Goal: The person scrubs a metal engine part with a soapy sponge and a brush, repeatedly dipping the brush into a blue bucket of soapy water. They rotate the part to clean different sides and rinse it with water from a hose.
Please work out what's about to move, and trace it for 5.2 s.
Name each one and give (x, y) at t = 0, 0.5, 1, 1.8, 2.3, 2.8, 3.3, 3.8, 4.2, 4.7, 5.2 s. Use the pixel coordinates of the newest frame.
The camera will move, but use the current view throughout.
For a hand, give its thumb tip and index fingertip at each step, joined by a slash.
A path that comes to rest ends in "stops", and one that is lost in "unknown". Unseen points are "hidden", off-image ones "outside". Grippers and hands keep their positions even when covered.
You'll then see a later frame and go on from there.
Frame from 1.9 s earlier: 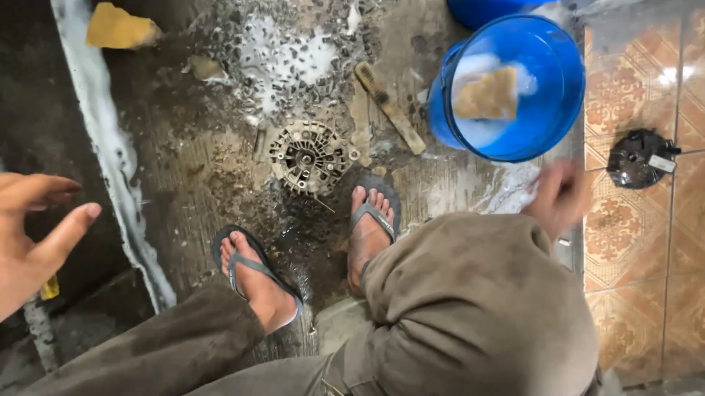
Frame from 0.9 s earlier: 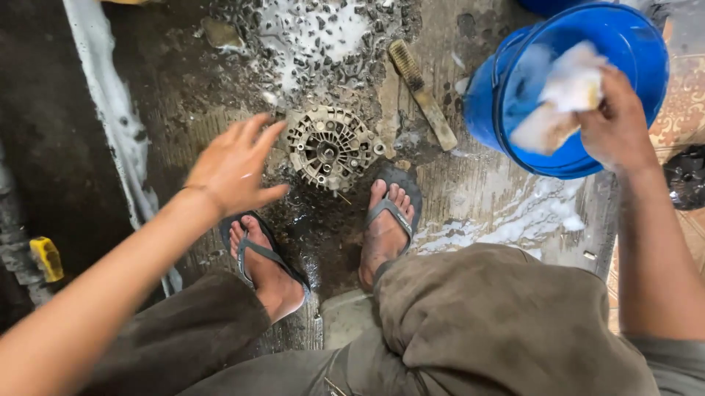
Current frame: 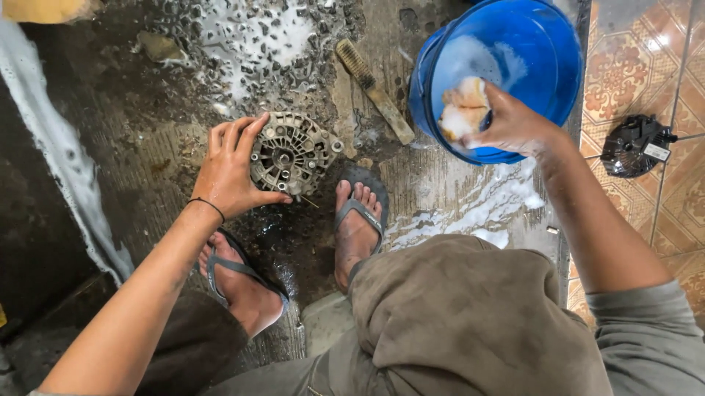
metal alternator: (290, 155) (290, 155) (291, 157) (297, 144) (308, 142) (307, 139) (302, 144) (296, 146) stops
soapy yellow sponge: (464, 111) (464, 113) (457, 118) (485, 82) (503, 94) (392, 152) (333, 129) (344, 173) (331, 131) (337, 121) (429, 170)
left hand: (286, 201)/(267, 115) (288, 202)/(268, 116) (287, 202)/(269, 117) (250, 175)/(281, 106) (318, 190)/(289, 119) (329, 170)/(275, 125) (323, 173)/(255, 138) (316, 180)/(262, 135) (318, 175)/(256, 140) (319, 184)/(257, 141) (302, 196)/(262, 129)
right hand: (463, 142)/(459, 101) (465, 127)/(455, 101) (447, 129)/(434, 111) (490, 82)/(484, 52) (508, 80)/(524, 55) (377, 167)/(389, 145) (331, 148)/(332, 121) (338, 191)/(335, 168) (328, 156)/(322, 132) (336, 143)/(332, 120) (395, 176)/(416, 149)

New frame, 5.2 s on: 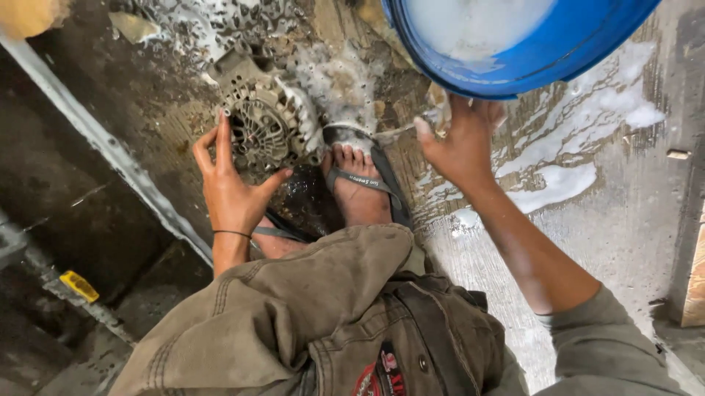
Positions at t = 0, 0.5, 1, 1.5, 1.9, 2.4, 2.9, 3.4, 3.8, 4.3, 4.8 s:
metal alternator: (270, 121) (268, 120) (269, 120) (265, 123) (258, 119) (254, 113) (272, 112) (279, 111) (262, 116) (250, 137) (253, 136)
wooden scrub brush: (386, 33) (390, 41) (394, 49) (471, 18) outside (575, 42) (531, 122) (350, 116) (371, 101) (367, 101) (358, 90)
left hand: (292, 171)/(221, 110) (280, 178)/(234, 96) (287, 175)/(255, 90) (295, 159)/(229, 100) (284, 162)/(215, 106) (281, 154)/(211, 99) (296, 162)/(236, 99) (315, 148)/(241, 91) (278, 162)/(212, 102) (279, 182)/(198, 128) (283, 182)/(199, 127)
right hand: (408, 125)/(432, 83) (386, 77)/(379, 30) (436, 119)/(424, 91) (545, 10)/outside (545, 30)/(543, 8) (559, 115)/(583, 59) (499, 208)/(522, 176) (361, 153)/(358, 126) (381, 140)/(381, 112) (383, 141)/(383, 113) (366, 137)/(373, 106)

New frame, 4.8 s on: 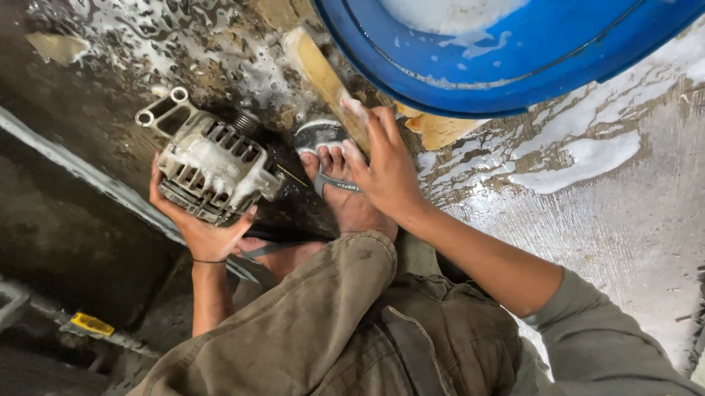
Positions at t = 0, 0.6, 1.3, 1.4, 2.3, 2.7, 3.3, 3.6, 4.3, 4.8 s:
metal alternator: (215, 163) (216, 158) (223, 180) (211, 184) (227, 173) (234, 176) (221, 170) (206, 138) (209, 119) (214, 122)
wooden scrub brush: (328, 86) (342, 62) (342, 62) (342, 62) (342, 62) (342, 62) (342, 62) (342, 62) (342, 62) (330, 58)
left hand: (260, 206)/(151, 165) (182, 146)/(155, 136) (215, 214)/(176, 167) (202, 230)/(156, 176) (227, 238)/(151, 157) (228, 234)/(163, 161) (213, 213)/(160, 159) (198, 155)/(147, 122) (205, 122)/(149, 94) (205, 110)/(164, 93)
right hand: (345, 145)/(346, 107) (254, 156)/(270, 158) (247, 219)/(281, 165) (248, 229)/(287, 156) (256, 226)/(282, 120) (270, 231)/(282, 138) (256, 228)/(280, 120) (252, 195)/(275, 107) (257, 147)/(251, 140) (331, 129)/(333, 103)

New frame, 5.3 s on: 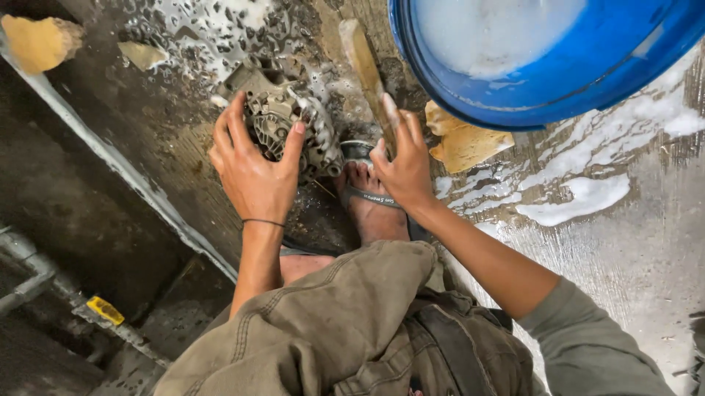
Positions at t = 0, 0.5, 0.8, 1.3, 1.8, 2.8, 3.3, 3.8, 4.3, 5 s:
wooden scrub brush: (369, 86) (336, 126) (305, 84) (312, 92) (330, 125) (336, 137) (312, 103) (301, 89) (307, 81) (303, 82)
left hand: (298, 125)/(246, 95) (305, 127)/(250, 91) (305, 130)/(260, 98) (300, 129)/(256, 95) (296, 124)/(252, 93) (295, 137)/(255, 102) (301, 139)/(260, 104) stops
right hand: (384, 140)/(387, 99) (360, 172)/(353, 142) (333, 129)/(327, 98) (345, 145)/(337, 117) (356, 165)/(349, 134) (351, 160)/(341, 133) (337, 141)/(327, 114) (323, 116)/(317, 89) (320, 120)/(312, 95) (317, 110)/(309, 87)

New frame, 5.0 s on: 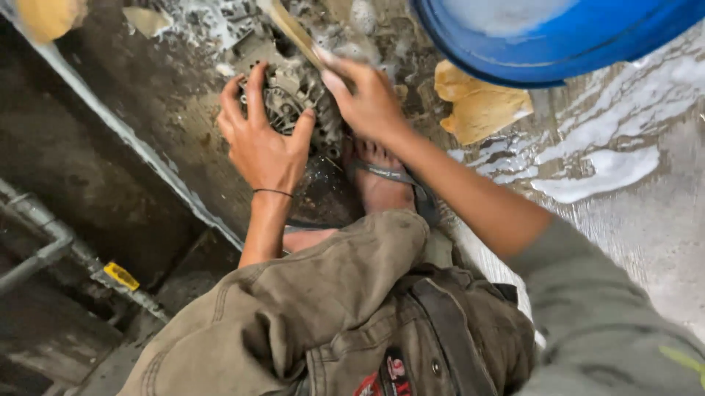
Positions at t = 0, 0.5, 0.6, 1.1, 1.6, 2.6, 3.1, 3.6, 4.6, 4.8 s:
metal alternator: (289, 99) (290, 99) (289, 96) (273, 97) (279, 104) (286, 104) (290, 102) (284, 100) (268, 108) (265, 109)
wooden scrub brush: (306, 44) (313, 49) (322, 58) (328, 92) (355, 128) (320, 65) (327, 69) (319, 67) (312, 110) (281, 58)
left hand: (302, 106)/(262, 65) (290, 101)/(253, 67) (284, 110)/(252, 75) (257, 98)/(230, 73) (271, 92)/(229, 74) (286, 99)/(242, 81) (277, 97)/(242, 80) (281, 110)/(242, 84) (246, 114)/(218, 81) (243, 118)/(219, 87)
right hand: (320, 73)/(312, 48) (335, 92)/(329, 63) (339, 107)/(334, 80) (355, 135)/(347, 107) (369, 152)/(361, 127) (353, 108)/(344, 84) (343, 100)/(335, 76) (346, 120)/(338, 98) (330, 138)/(324, 115) (309, 94)/(301, 68)

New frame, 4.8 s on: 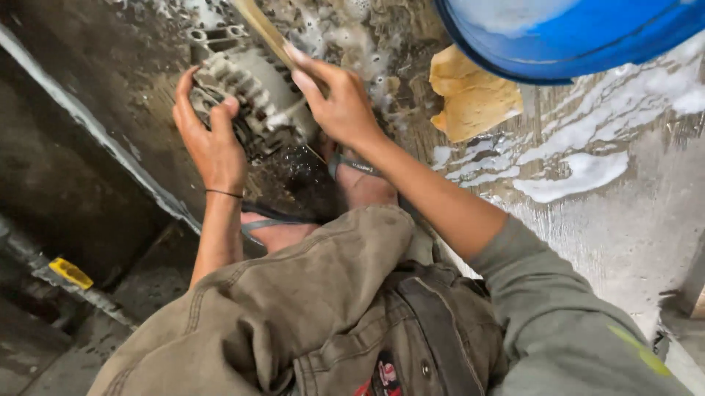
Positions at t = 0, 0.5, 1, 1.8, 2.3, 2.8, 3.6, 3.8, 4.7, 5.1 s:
metal alternator: (253, 93) (246, 89) (247, 89) (247, 94) (257, 102) (261, 88) (265, 80) (263, 78) (268, 88) (269, 79)
wooden scrub brush: (275, 40) (271, 39) (301, 92) (308, 107) (322, 110) (316, 88) (313, 79) (300, 39) (308, 71) (313, 68)
left hand: (228, 102)/(203, 65) (220, 110)/(190, 76) (220, 97)/(188, 64) (227, 95)/(194, 69) (238, 87)/(199, 58) (262, 93)/(218, 60) (287, 89)/(237, 53) (291, 94)/(241, 54) (294, 99)/(247, 50) (301, 96)/(267, 45)
right hand: (303, 81)/(295, 53) (301, 91)/(294, 66) (330, 132)/(323, 105) (335, 148)/(325, 125) (344, 140)/(337, 117) (336, 122)/(328, 95) (333, 119)/(325, 91) (323, 90)/(318, 67) (330, 113)/(324, 86) (335, 111)/(329, 82)

